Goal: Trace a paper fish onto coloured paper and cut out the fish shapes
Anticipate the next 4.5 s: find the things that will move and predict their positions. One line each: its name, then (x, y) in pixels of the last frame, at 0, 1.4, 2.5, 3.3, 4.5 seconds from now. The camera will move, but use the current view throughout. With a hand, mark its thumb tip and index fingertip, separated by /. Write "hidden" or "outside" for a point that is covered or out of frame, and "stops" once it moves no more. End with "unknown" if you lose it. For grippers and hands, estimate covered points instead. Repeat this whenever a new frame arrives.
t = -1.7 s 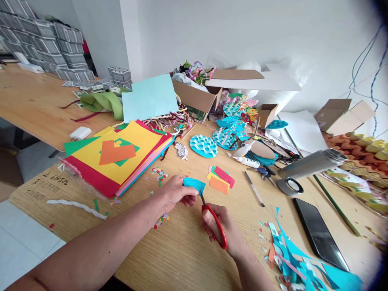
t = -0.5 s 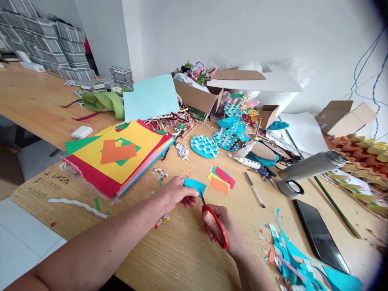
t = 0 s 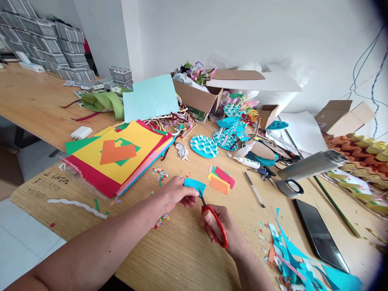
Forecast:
small turquoise paper piece: (195, 186) (197, 187) (200, 200) (200, 202) (200, 203)
left hand: (200, 194)/(196, 197) (201, 183)/(195, 183) (205, 194)/(202, 197) (207, 196)/(203, 200) (206, 197)/(202, 199)
right hand: (201, 212)/(206, 227) (205, 209)/(203, 225) (215, 206)/(202, 226) (214, 207)/(201, 225) (211, 209)/(204, 227)

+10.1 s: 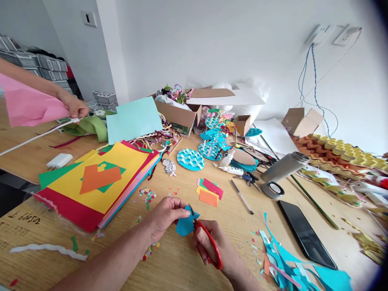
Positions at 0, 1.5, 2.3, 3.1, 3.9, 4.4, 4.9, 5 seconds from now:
red-handled scissors: (204, 234) (218, 223) (218, 221) (201, 236) stops
small turquoise paper piece: (186, 221) (189, 223) (191, 208) (186, 196) (190, 200) stops
left hand: (194, 214)/(191, 216) (194, 231)/(191, 227) (193, 213)/(193, 216) (190, 200)/(190, 204) (194, 205)/(192, 209) stops
right hand: (195, 229)/(198, 247) (199, 217)/(201, 217) (201, 213)/(201, 217) (192, 224)/(191, 245) (193, 223)/(192, 245) (194, 223)/(189, 241) stops

